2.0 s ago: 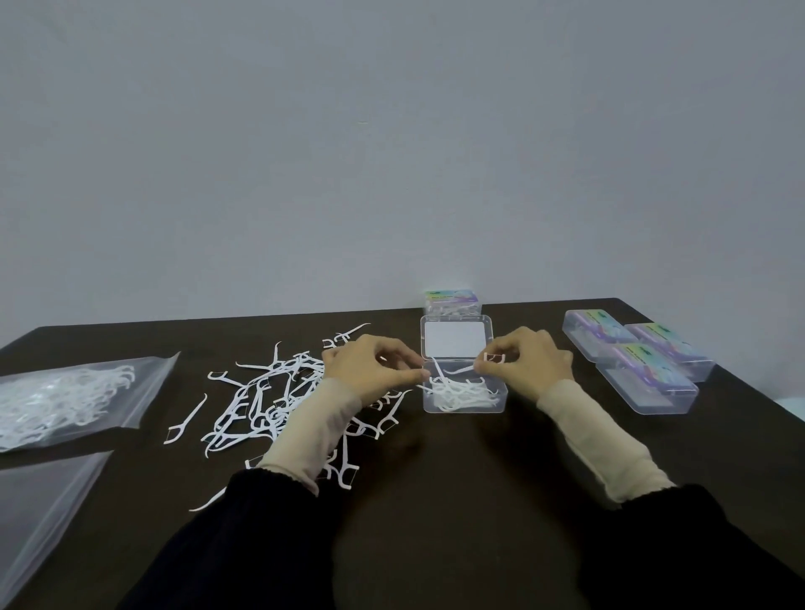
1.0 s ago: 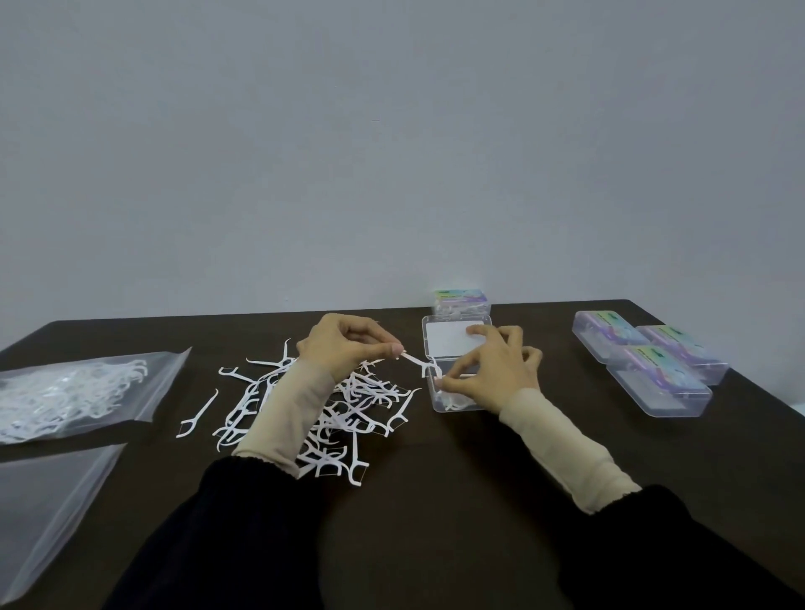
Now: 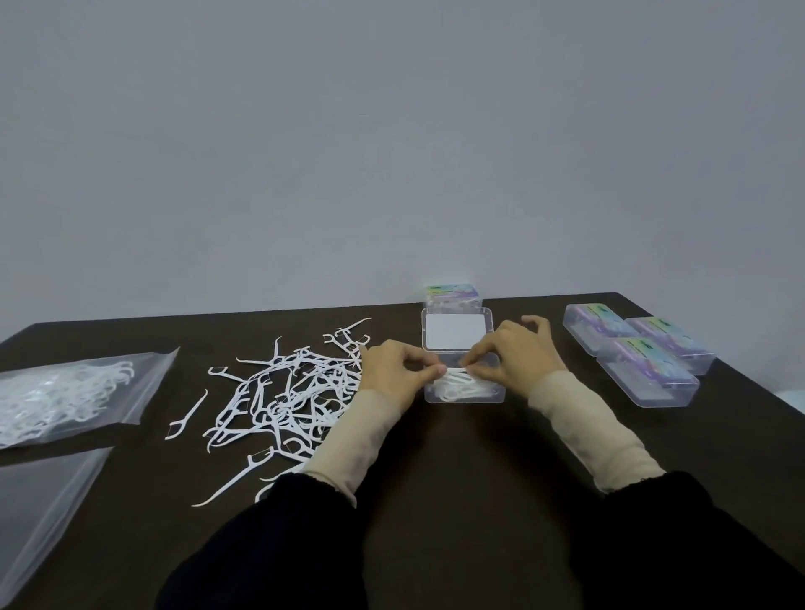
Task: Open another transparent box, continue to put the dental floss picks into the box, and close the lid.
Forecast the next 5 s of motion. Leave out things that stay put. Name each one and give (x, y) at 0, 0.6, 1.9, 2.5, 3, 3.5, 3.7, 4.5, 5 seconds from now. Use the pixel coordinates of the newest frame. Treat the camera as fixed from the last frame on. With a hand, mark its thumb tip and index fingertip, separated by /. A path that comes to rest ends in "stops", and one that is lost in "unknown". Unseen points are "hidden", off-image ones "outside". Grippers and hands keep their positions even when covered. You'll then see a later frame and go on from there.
small bunch of white floss picks: hidden hidden hidden (296, 409) (300, 408) (311, 331) (350, 315) (403, 330) (403, 327)
small bunch of white floss picks: hidden hidden hidden (333, 412) (333, 406) (394, 340) (467, 339) (470, 380) (467, 382)
left hand: (446, 368)/(446, 367) (328, 453)/(327, 401) (277, 436)/(287, 394) (290, 414)/(318, 400) (300, 398)/(306, 392) (331, 344)/(326, 331) (372, 327)/(367, 318) (428, 335)/(423, 327) (427, 330)/(421, 323)
right hand: (463, 358)/(458, 354) (396, 411)/(363, 367) (318, 423)/(318, 385) (334, 405)/(333, 394) (333, 404)/(334, 395) (411, 355)/(416, 344) (472, 348)/(472, 335) (474, 372)/(460, 361) (462, 333)/(458, 322)

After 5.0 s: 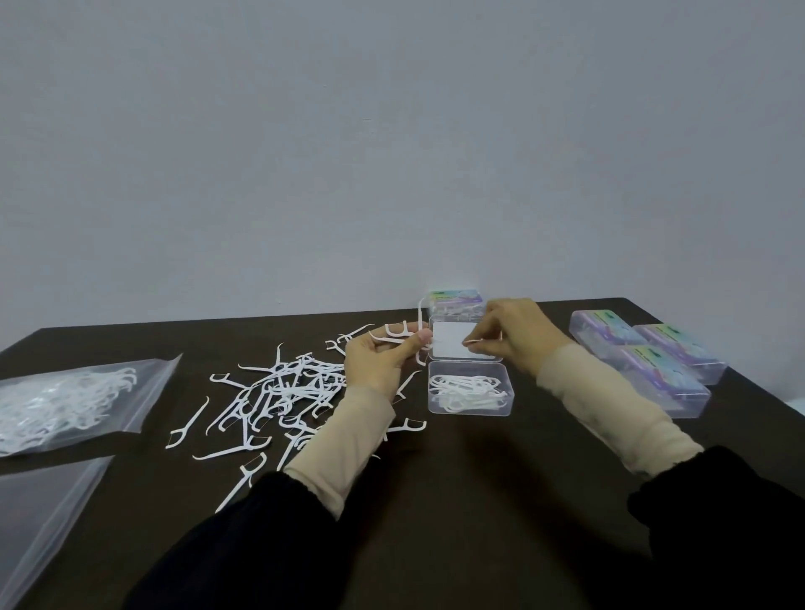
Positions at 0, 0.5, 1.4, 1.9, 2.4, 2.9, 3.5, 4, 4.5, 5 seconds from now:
small bunch of white floss picks: (405, 335) (410, 333) (458, 329) (458, 333) (469, 381) (466, 393) (462, 394) hidden hidden hidden
small bunch of white floss picks: hidden hidden hidden hidden hidden hidden hidden (353, 435) (325, 449) (312, 444)
left hand: (429, 338)/(423, 330) (439, 339)/(416, 328) (468, 332)/(470, 325) (459, 330)/(459, 325) (454, 380)/(464, 361) (438, 361)/(456, 350) (423, 374)/(449, 359) (247, 484)/(262, 423) (271, 493)/(276, 467) (241, 463)/(257, 443)
right hand: (465, 341)/(461, 329) (459, 351)/(451, 333) (467, 339)/(458, 332) (473, 344)/(477, 336) (476, 381)/(475, 377) (462, 382)/(451, 380) (458, 371)/(450, 372) (371, 458)/(371, 394) (336, 456)/(337, 437) (325, 429)/(323, 416)

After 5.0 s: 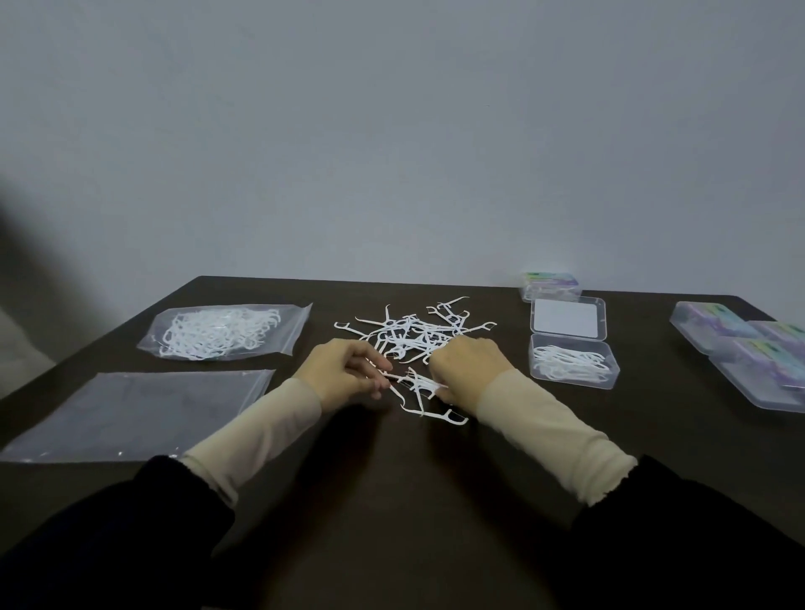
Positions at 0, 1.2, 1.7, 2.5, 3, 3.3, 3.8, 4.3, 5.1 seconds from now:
clear plastic box with hinged lid: (571, 347) (571, 347) (571, 347) (571, 347) (571, 347) (571, 347) (555, 348) (546, 350) (544, 353)
small bunch of white floss picks: (425, 384) (467, 360) (481, 352) (492, 352) (559, 346) (561, 352) (545, 366) hidden hidden
single white floss pick: hidden (441, 419) (441, 419) (441, 419) (441, 419) (441, 419) (441, 419) (485, 422) (456, 416)
left hand: (372, 388)/(384, 374) (430, 407)/(421, 366) (440, 373)/(432, 376) (429, 397)/(419, 361) (428, 389)/(439, 368) (421, 390)/(431, 364) (447, 380)/(463, 357) (482, 422)/(503, 378) (464, 377)/(478, 366)
right hand: (439, 371)/(435, 362) (465, 344)/(468, 347) (497, 353)/(487, 339) (500, 338)/(498, 337) (570, 328)/(566, 327) (572, 341)/(567, 336) (558, 352)/(551, 340) (548, 352)/(541, 342) (547, 354)/(539, 343)

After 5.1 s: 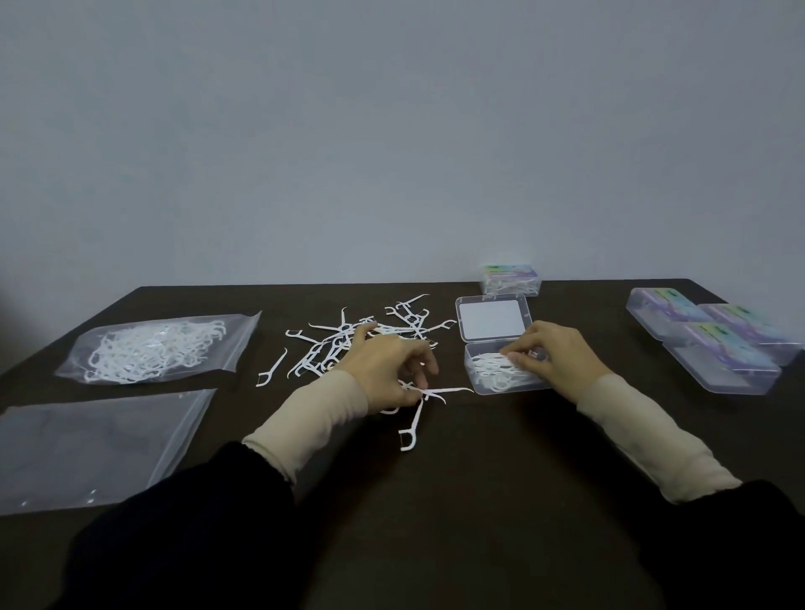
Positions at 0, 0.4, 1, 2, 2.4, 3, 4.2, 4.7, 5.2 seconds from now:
white floss pick: (439, 392) (442, 398) (446, 405) (475, 291) (508, 354) hidden hidden hidden hidden
tangled bunch of white floss picks: hidden hidden hidden hidden hidden hidden (378, 334) (371, 324) (405, 298)
single white floss pick: (413, 425) (441, 449) (458, 451) stops
left hand: (421, 382)/(435, 369) (446, 415)/(457, 389) (451, 389)/(448, 390) (474, 286)/(475, 299) (510, 338)/(501, 345) (396, 337)/(425, 332) (366, 333)/(369, 330) (352, 321)/(348, 323) (387, 289)/(375, 291)
right hand: (505, 352)/(497, 340) (504, 353)/(496, 340) (504, 353)/(495, 341) (501, 343)/(499, 340) (529, 354)/(516, 339) (497, 356)/(484, 351) (389, 334)/(395, 317) (391, 328)/(394, 325) (427, 314)/(430, 307)

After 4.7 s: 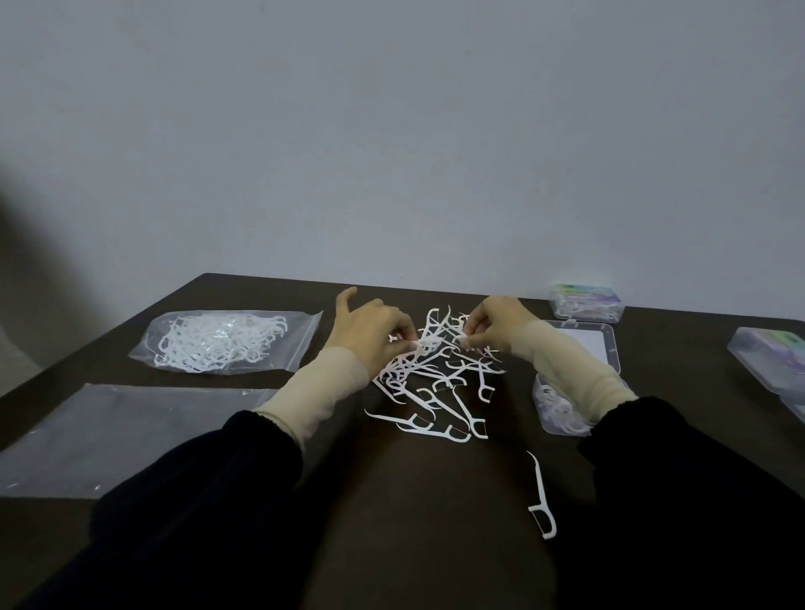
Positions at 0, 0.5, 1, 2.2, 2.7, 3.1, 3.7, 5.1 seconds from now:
tangled bunch of white floss picks: (439, 338) (487, 317) (594, 373) (569, 390) (556, 374) (563, 378) (578, 380) (600, 377)
left hand: (420, 333)/(415, 335) (469, 305)/(455, 307) (558, 352)/(546, 349) (556, 363)/(555, 362) (539, 355)/(539, 350) (548, 374)/(553, 369) (555, 376)/(563, 372) (604, 376)/(589, 373)
right hand: (458, 344)/(462, 341) (507, 336)/(510, 328) (630, 382)/(627, 373) (592, 389)/(565, 368) (566, 378)/(560, 365) (559, 387)/(561, 374) (583, 361)/(584, 360) (613, 360)/(615, 358)

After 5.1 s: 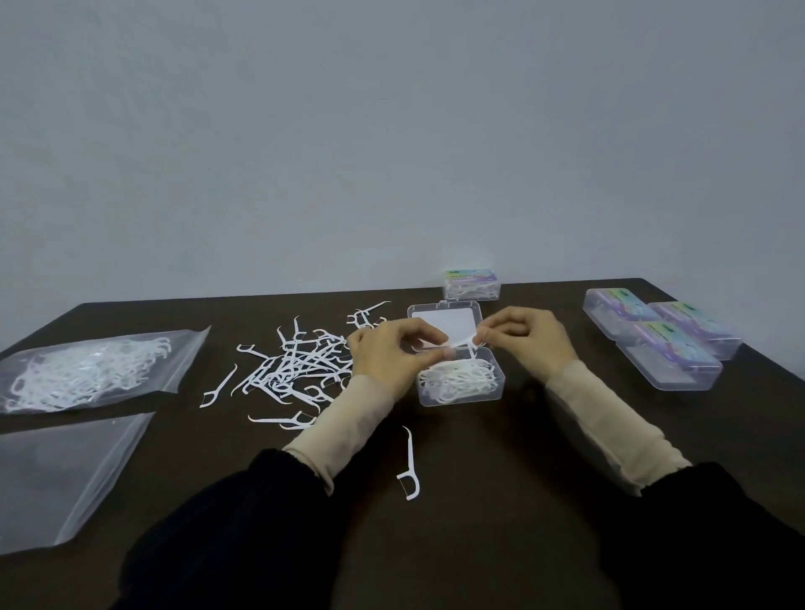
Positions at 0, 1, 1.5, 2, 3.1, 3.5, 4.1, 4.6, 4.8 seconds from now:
tangled bunch of white floss picks: (458, 347) (458, 376) (458, 376) hidden hidden hidden hidden hidden hidden
large bunch of white floss picks: hidden (290, 374) (290, 374) (290, 374) (287, 375) (286, 378) (281, 378) (288, 365) (291, 352)
left hand: (463, 346)/(448, 345) (439, 352)/(443, 353) (409, 333)/(413, 342) (291, 425)/(290, 387) (289, 389)/(283, 348) (280, 386)/(282, 366) (284, 376)/(284, 361) (272, 365)/(279, 353) (271, 369)/(271, 356)
right hand: (475, 331)/(477, 329) (474, 301)/(482, 300) (452, 336)/(453, 338) (401, 462)/(381, 456) (308, 391)/(313, 357) (318, 366)/(313, 359) (307, 360)/(308, 353) (318, 353)/(316, 343) (333, 353)/(334, 339)

